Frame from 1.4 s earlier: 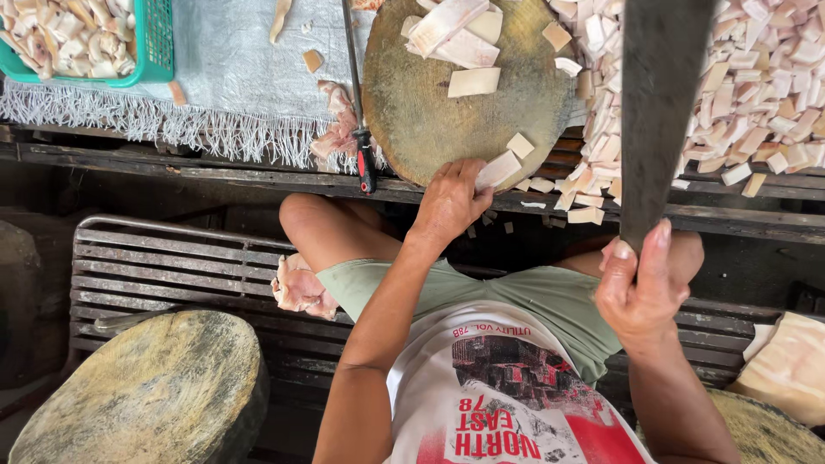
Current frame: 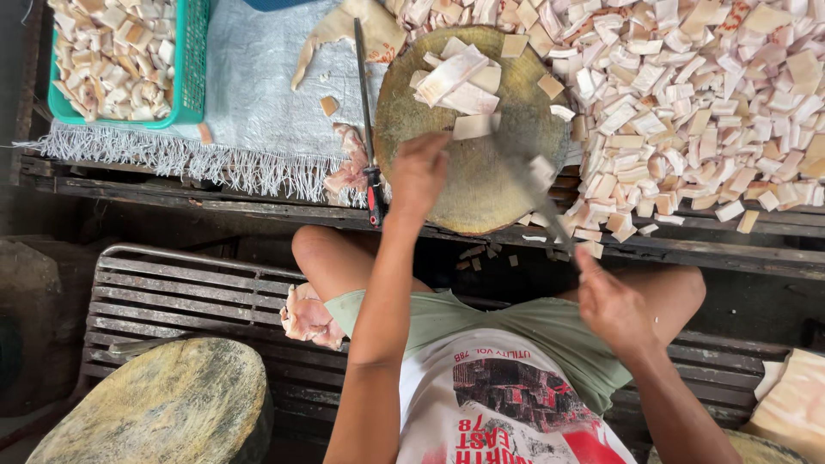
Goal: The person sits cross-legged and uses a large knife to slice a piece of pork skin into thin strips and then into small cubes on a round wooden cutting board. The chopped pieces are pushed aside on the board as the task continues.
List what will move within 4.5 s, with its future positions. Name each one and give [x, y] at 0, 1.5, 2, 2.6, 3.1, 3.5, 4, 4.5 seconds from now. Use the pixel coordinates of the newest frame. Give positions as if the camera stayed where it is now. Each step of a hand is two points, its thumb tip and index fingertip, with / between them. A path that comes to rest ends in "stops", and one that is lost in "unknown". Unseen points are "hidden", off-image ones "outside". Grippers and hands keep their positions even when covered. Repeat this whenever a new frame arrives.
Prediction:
large machete knife: [535, 193] [594, 159] [550, 147] [558, 146] [535, 146] [498, 185] [485, 185] [498, 231]
pork skin strip with pink underside: [473, 126] [530, 175] [493, 200] [489, 209] [487, 204] [484, 206] [482, 206] hidden
left hand: [442, 155]/[445, 134] [531, 170]/[527, 168] [477, 215]/[468, 196] [475, 220]/[468, 207] [480, 223]/[474, 210] [480, 224]/[473, 212] [471, 222]/[458, 201] [416, 113]/[405, 87]
right hand: [583, 286]/[581, 247] [606, 259]/[622, 222] [591, 272]/[601, 234] [597, 273]/[606, 234] [578, 267]/[585, 240] [550, 279]/[544, 247] [550, 283]/[541, 245] [559, 307]/[554, 271]

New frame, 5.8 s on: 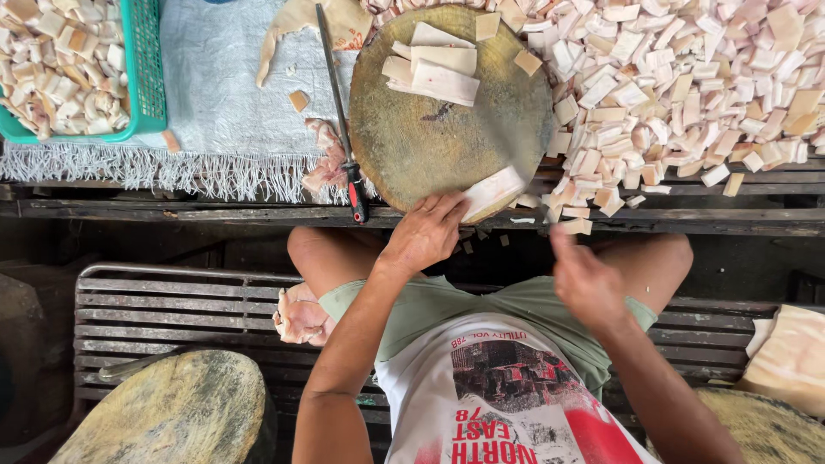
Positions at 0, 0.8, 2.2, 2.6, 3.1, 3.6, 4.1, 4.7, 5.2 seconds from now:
large machete knife: [522, 161] [542, 122] [493, 218] [595, 129] [572, 117] [720, 131] [571, 130] [622, 135] [577, 131]
pale pink pork skin strip: [446, 84] [446, 84] [446, 84] [457, 98] [484, 162] [487, 181] [484, 191] [477, 190] [470, 194]
left hand: [455, 230]/[464, 203] [455, 225]/[468, 203] [397, 131]/[402, 104] [438, 104]/[450, 80] [474, 195]/[480, 165] [472, 211]/[478, 185] [469, 222]/[471, 192] [462, 218]/[468, 199] [459, 216]/[462, 201]
right hand: [564, 260]/[559, 222] [593, 257]/[599, 217] [558, 293]/[553, 255] [613, 238]/[626, 200] [589, 241]/[602, 199] [646, 244]/[681, 220] [602, 261]/[619, 225] [613, 263]/[635, 234] [602, 260]/[623, 226]

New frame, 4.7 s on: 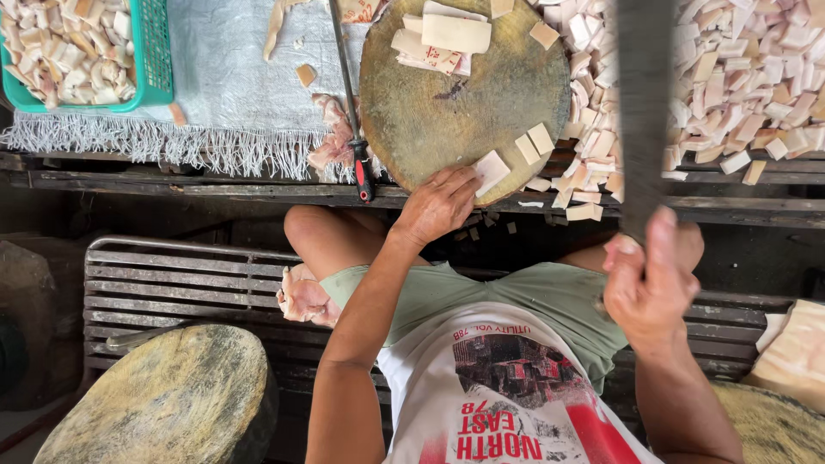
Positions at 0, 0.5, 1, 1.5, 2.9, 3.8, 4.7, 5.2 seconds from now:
large machete knife: [644, 116] [597, 111] [519, 144] [558, 137] [541, 138] [588, 118] [537, 145] [576, 126]
cream pork skin strip: [456, 34] [456, 34] [456, 34] [464, 37] [498, 176] [499, 176] hidden hidden
left hand: [471, 201]/[478, 181] [468, 198]/[472, 182] [447, 188]/[457, 170] [435, 65]/[439, 22] [481, 204]/[479, 177] [490, 196]/[482, 171] [411, 130]/[413, 99] [418, 77]/[419, 39]
right hand: [626, 250]/[652, 221] [614, 247]/[639, 212] [568, 254]/[576, 211] [594, 236]/[604, 200] [582, 253]/[589, 212] [592, 251]/[608, 230] [582, 268]/[591, 227] [605, 237]/[616, 196]

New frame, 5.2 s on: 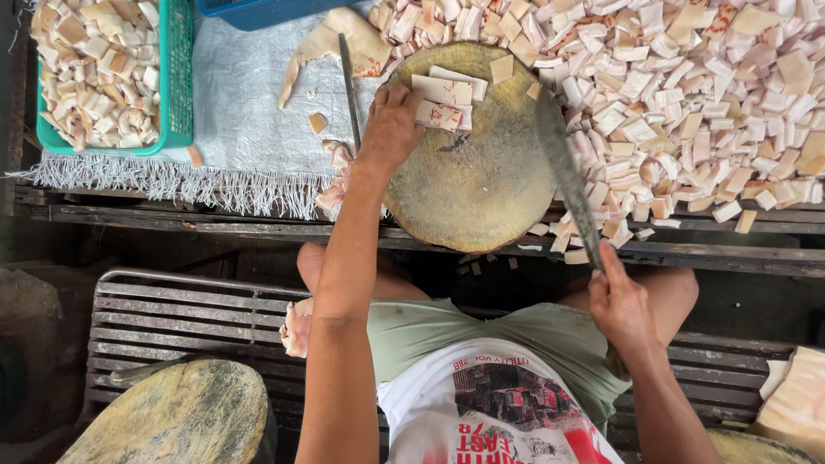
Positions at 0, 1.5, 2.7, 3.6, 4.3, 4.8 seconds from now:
large machete knife: [567, 174] [619, 168] [506, 221] [582, 162] [657, 170] [591, 161]
red-stamped pork skin strip: [436, 115] [484, 232] hidden hidden hidden hidden
pork skin strip with pink meat: [464, 120] [464, 120] [442, 131] [501, 227] [488, 235] [479, 234]
left hand: [418, 127]/[419, 94] [480, 240]/[472, 213] [425, 152]/[415, 113] [470, 246]/[479, 216] [477, 251]/[472, 223] [475, 247]/[470, 227]
right hand: [597, 280]/[607, 241] [623, 301]/[644, 270] [565, 321]/[566, 280] [610, 283]/[626, 248] [627, 307]/[659, 282] [608, 308]/[626, 274]

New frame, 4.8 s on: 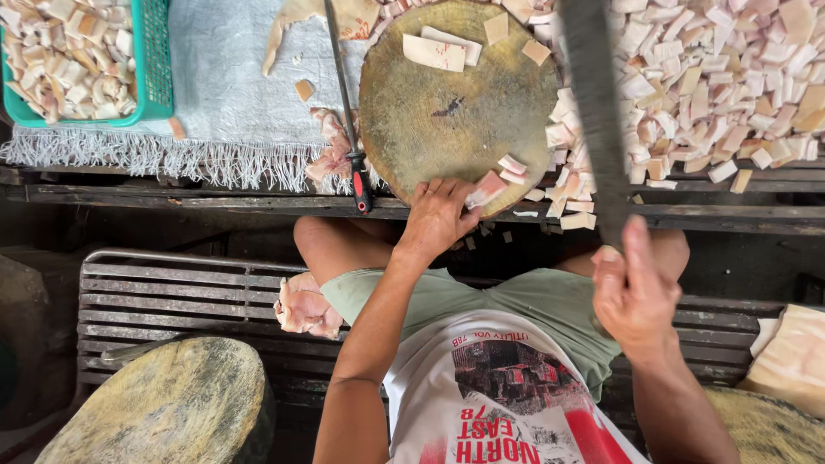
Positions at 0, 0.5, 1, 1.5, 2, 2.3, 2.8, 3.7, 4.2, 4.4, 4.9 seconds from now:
large machete knife: [598, 116] [566, 120] [525, 149] [543, 143] [577, 128] [720, 121] [578, 114] [495, 167] [495, 207] [546, 158] [563, 137]
pork skin strip with small red mark: [433, 53] [433, 53] [433, 53] [444, 44] [492, 162] [493, 183] [491, 185] [484, 191] hidden hidden hidden
white pork skin strip: [454, 43] [454, 43] [454, 43] [454, 43] [454, 43] [454, 43] [454, 43] [454, 43] [454, 43] [459, 43] [484, 109]
left hand: [476, 211]/[470, 191] [477, 211]/[469, 189] [438, 173]/[437, 148] [422, 70]/[426, 25] [471, 167]/[480, 156] [469, 211]/[477, 186] [471, 216]/[477, 193] [460, 203]/[465, 188] [422, 54]/[426, 15] [447, 77]/[443, 28] [468, 136]/[477, 108]
right hand: [611, 268]/[632, 232] [596, 265]/[615, 231] [567, 265]/[573, 227] [586, 249]/[592, 210] [597, 242]/[612, 203] [654, 257]/[698, 234] [604, 259]/[626, 221] [550, 260]/[551, 225] [567, 294]/[559, 251] [592, 257]/[597, 219] [591, 241]/[600, 203]

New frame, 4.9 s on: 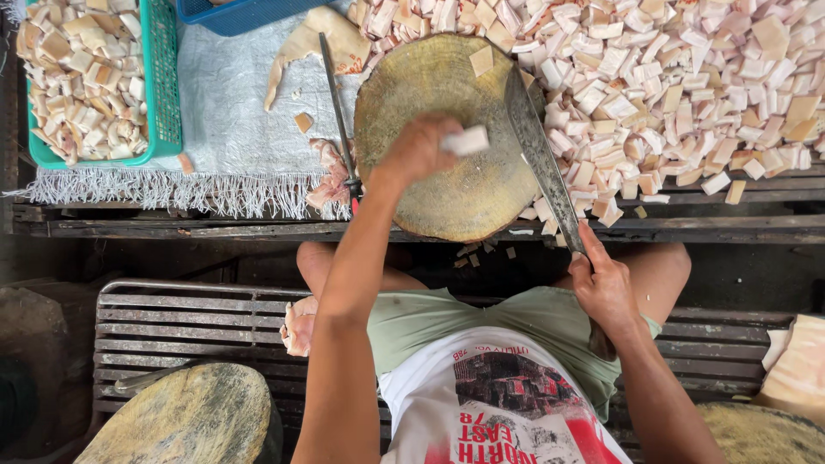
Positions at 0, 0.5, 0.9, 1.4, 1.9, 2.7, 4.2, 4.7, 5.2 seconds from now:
large machete knife: [544, 161] [609, 146] [589, 143] [548, 150] [509, 176] [499, 134] [500, 50] [549, 118] [505, 158]
large irregular pork skin piece: [317, 36] [317, 36] [317, 36] [317, 36] [317, 36] [317, 36] [337, 50] [450, 157] [458, 202]
white pork skin strip: [464, 140] [482, 214] [478, 210] [470, 218] [465, 219] hidden hidden hidden hidden
left hand: [453, 164]/[461, 137] [463, 242]/[469, 213] [462, 236]/[468, 217] [460, 231]/[463, 220] [456, 236]/[460, 225] [404, 145]/[404, 131] [322, 60]/[320, 39] [427, 202]/[392, 184] [414, 203]/[418, 192]
right hand: [578, 259]/[584, 222] [593, 271]/[620, 262] [606, 280]/[627, 244] [593, 288]/[605, 251] [561, 285]/[563, 245] [527, 233]/[534, 195] [508, 143]/[522, 96] [567, 219]/[577, 172] [548, 262]/[552, 222]

